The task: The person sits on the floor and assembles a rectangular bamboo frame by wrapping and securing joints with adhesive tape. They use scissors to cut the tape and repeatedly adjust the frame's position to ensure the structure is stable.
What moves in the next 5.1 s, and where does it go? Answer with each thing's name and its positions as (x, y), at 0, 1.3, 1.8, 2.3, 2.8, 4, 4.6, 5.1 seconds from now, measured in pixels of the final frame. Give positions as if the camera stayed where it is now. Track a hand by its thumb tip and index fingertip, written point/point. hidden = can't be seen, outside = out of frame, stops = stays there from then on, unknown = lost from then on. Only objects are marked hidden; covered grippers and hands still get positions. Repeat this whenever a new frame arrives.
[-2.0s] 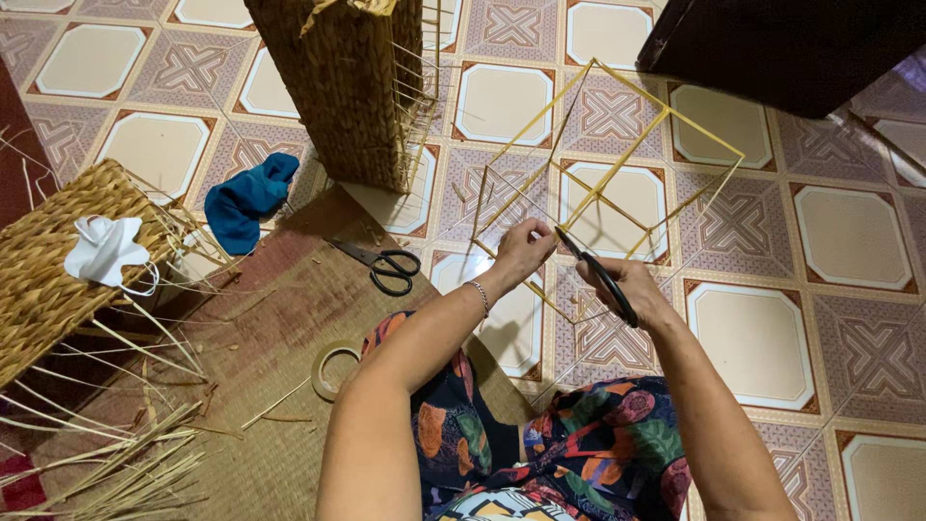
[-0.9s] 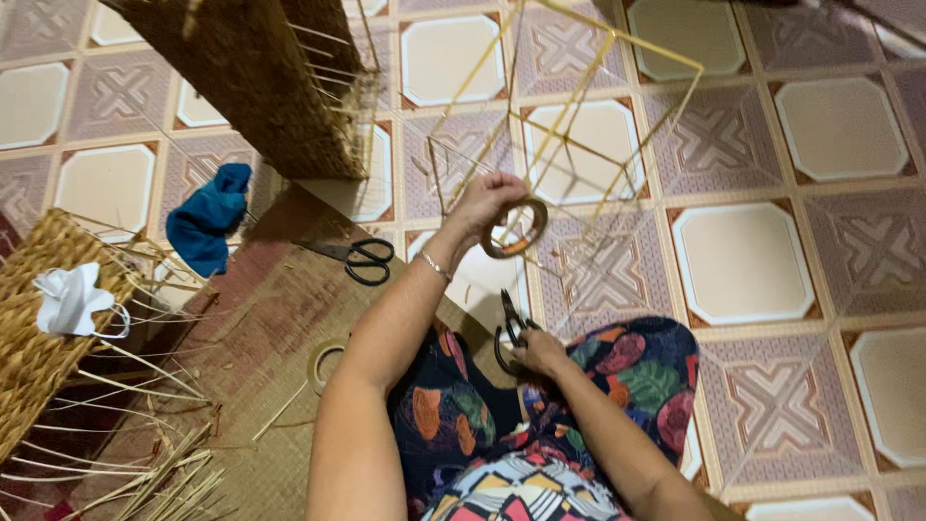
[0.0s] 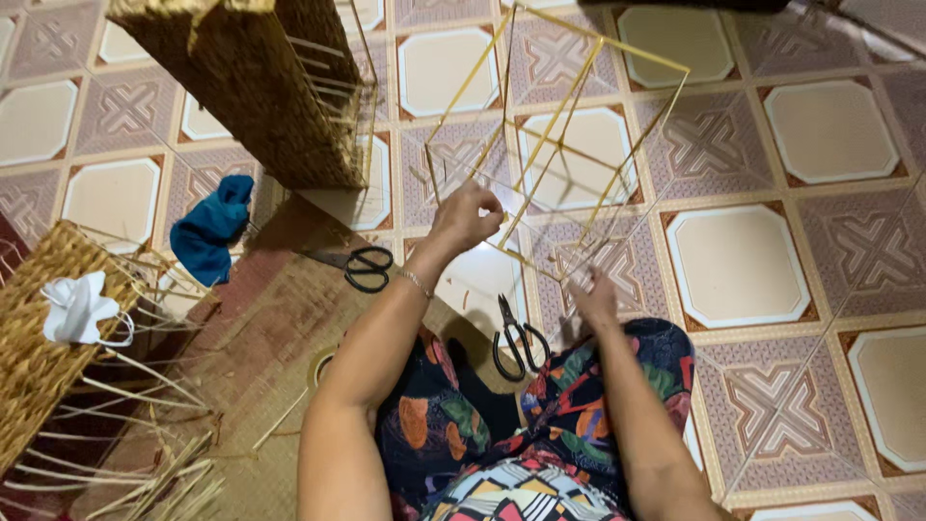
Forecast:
yellow-taped rectangular frame: (557, 142) (555, 171) (565, 182) (568, 182) (568, 182) (561, 182) (555, 183) (568, 182)
brown roll of yellow tape: hidden (430, 251) (444, 283) (524, 282) hidden (584, 266) (570, 270) (486, 259)
left hand: (500, 219)/(497, 215) (439, 212)/(437, 216) (484, 276)/(479, 279) (548, 262)/(550, 259) (568, 313)/(567, 306) (606, 266)/(603, 265) (597, 260)/(593, 269) (498, 235)/(488, 250)
right hand: (564, 283)/(590, 264) (686, 200)/(682, 192) (683, 205)/(688, 198) (661, 242)/(676, 231) (578, 313)/(580, 308) (685, 248)/(687, 250) (675, 242)/(682, 244) (681, 232)/(703, 230)

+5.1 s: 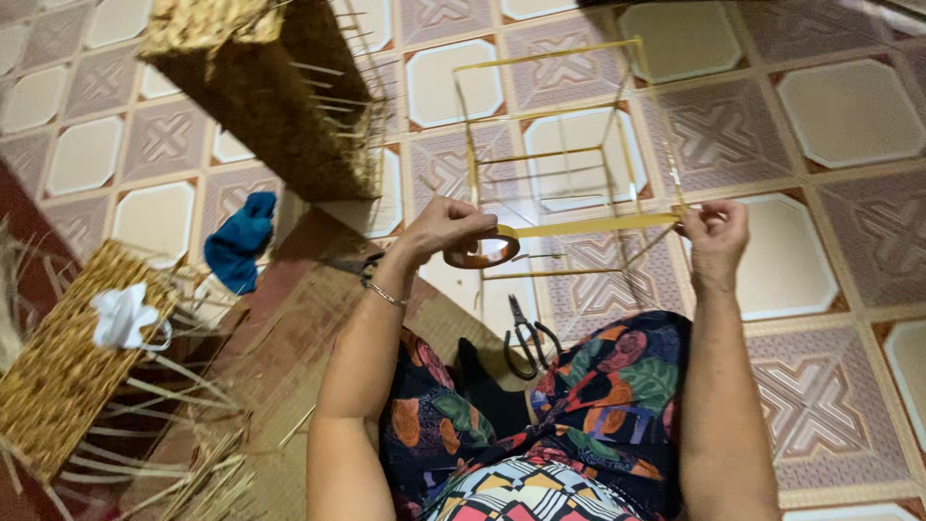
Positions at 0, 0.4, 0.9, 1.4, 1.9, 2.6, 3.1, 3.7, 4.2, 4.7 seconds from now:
yellow-taped rectangular frame: (567, 166) (563, 162) (565, 158) (546, 163) (542, 166) (541, 161) (543, 163) (537, 159) (532, 151) (523, 140)
brown roll of yellow tape: (482, 246) (466, 246) (447, 245) (429, 245) (433, 249) (434, 247) (435, 246) (428, 246) (458, 254) hidden
left hand: (491, 222)/(484, 237) (469, 229)/(442, 240) (465, 228)/(467, 214) (488, 251)/(478, 251) (488, 251)/(484, 252) (497, 255)/(485, 252) (500, 251)/(484, 250) (487, 249)/(481, 250) (469, 267)/(458, 255) (468, 239)/(457, 260)
right hand: (685, 209)/(709, 205) (684, 202)/(700, 197) (682, 206)/(696, 200) (676, 193)/(681, 202) (655, 197)/(650, 193) (587, 209)/(583, 213) (558, 222)/(568, 211) (515, 231)/(526, 217) (518, 221)/(523, 206) (497, 237)/(504, 248)

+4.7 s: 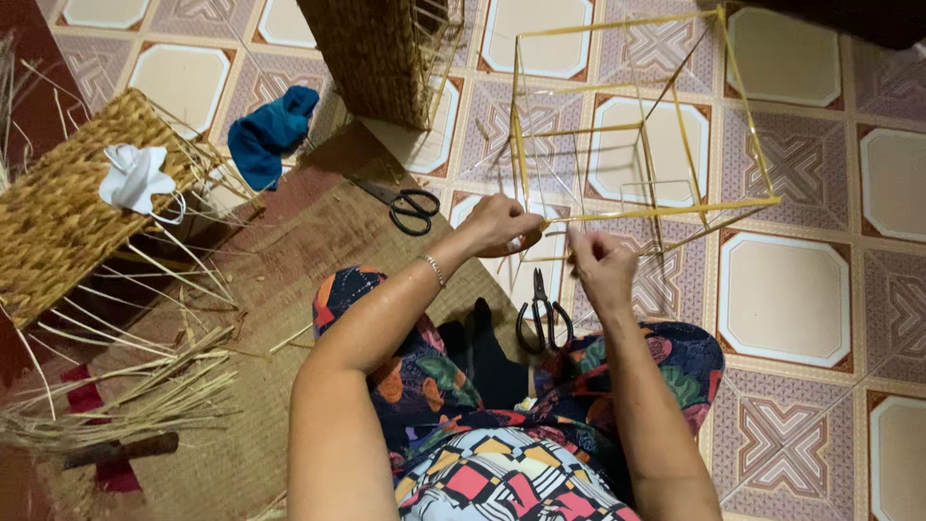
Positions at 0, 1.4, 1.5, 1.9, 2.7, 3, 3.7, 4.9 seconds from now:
yellow-taped rectangular frame: (634, 137) (646, 171) (645, 177) (637, 174) (658, 172) (657, 175) (661, 166) (664, 149)
brown roll of yellow tape: hidden (668, 271) (662, 268) (627, 244) (500, 191) hidden hidden (526, 205)
left hand: (540, 220)/(518, 237) (687, 273)/(696, 270) (683, 267)/(688, 269) (653, 239)/(630, 248) (532, 192)/(500, 185) (535, 192)/(510, 184) (561, 206)/(555, 204) (594, 222)/(574, 218)
right hand: (572, 229)/(572, 241) (754, 261)/(748, 259) (752, 264)/(740, 262) (723, 260)/(719, 261) (743, 258)/(737, 254) (745, 260)/(739, 255) (760, 245)/(745, 249) (643, 211)/(664, 206)

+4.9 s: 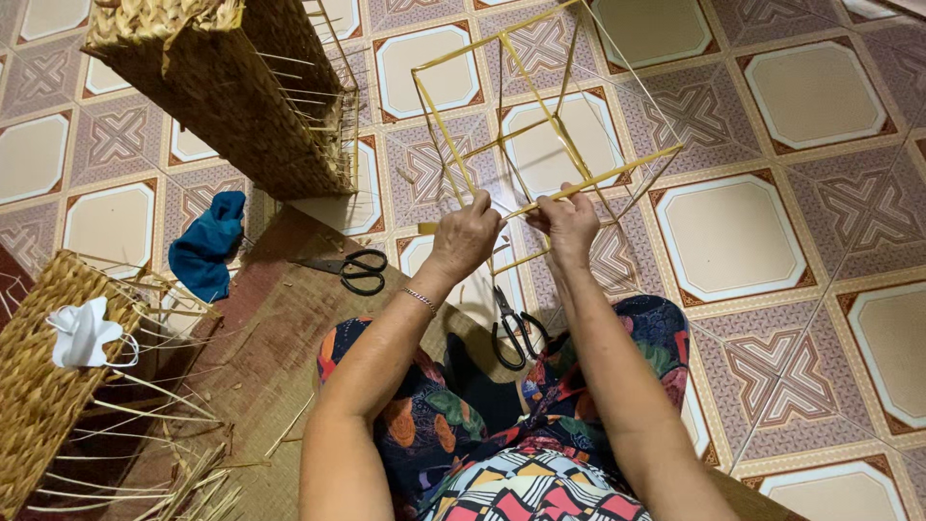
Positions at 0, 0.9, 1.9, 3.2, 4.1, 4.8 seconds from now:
brown roll of yellow tape: (438, 229) hidden hidden hidden (509, 200) (431, 218)
black scissors with short blades: (512, 329) (505, 322) (530, 287) (498, 324) (509, 336) (509, 336)
left hand: (504, 223)/(485, 225) (483, 213)/(474, 186) (480, 217)/(475, 218) (497, 244)/(493, 239) (511, 156)/(513, 153) (407, 174)/(414, 177)
right hand: (545, 197)/(563, 185) (508, 340)/(514, 315) (536, 286)/(529, 303) (499, 343)/(492, 306) (597, 246)/(595, 255) (707, 179)/(681, 202)

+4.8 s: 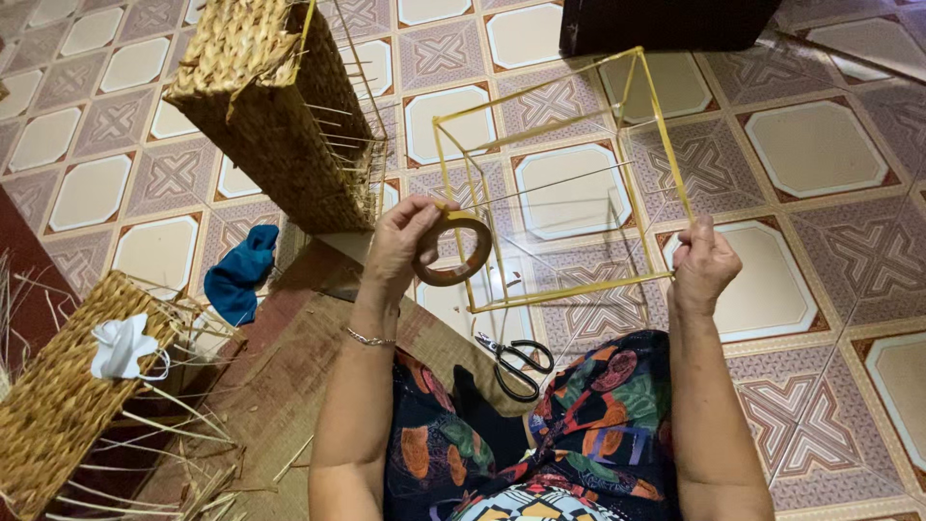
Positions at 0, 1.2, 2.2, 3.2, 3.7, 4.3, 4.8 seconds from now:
yellow-taped rectangular frame: (557, 185) (625, 214) (614, 219) (617, 218) (611, 226) (619, 215) (615, 215)
brown roll of yellow tape: (451, 247) (586, 241) (633, 212) (634, 209) (582, 203) (469, 200) (470, 211)
left hand: (431, 207)/(437, 209) (599, 243)/(604, 233) (650, 198)/(642, 201) (648, 194)/(641, 194) (600, 174)/(597, 184) (530, 203)/(500, 190) (523, 200)/(522, 195)
right hand: (707, 217)/(683, 237) (617, 246)/(623, 234) (702, 203)/(704, 210) (692, 208)/(689, 216) (682, 210)/(685, 215) (689, 204)/(697, 209) (689, 201)/(700, 200)

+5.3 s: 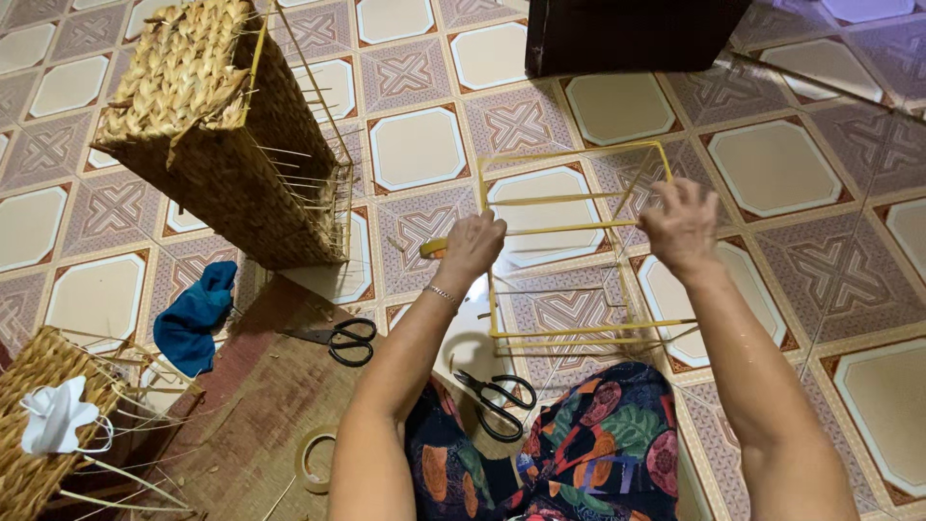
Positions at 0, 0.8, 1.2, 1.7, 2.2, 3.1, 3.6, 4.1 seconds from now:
yellow-taped rectangular frame: (579, 243) (557, 230) (554, 207) (557, 210) (562, 205) (558, 203) (560, 201) (567, 204)
brown roll of yellow tape: (441, 249) (427, 279) (438, 275) (466, 271) (473, 261) (463, 268) (462, 265) (470, 269)
black scissors with short blades: (493, 401) (493, 401) (493, 401) (484, 396) (495, 394) (531, 281) (526, 272) (525, 269)
left hand: (493, 231)/(492, 236) (477, 249)/(475, 251) (487, 231)/(475, 228) (476, 234)/(477, 230) (474, 242)/(466, 231) (475, 238)/(476, 239) (477, 235)/(475, 235) (483, 237)/(481, 239)
right hand: (646, 224)/(645, 226) (532, 218)/(538, 219) (537, 347)/(537, 347) (503, 399)/(499, 386) (495, 397)/(500, 378) (513, 249)/(525, 285) (499, 244)/(528, 282) (497, 239)/(522, 277)

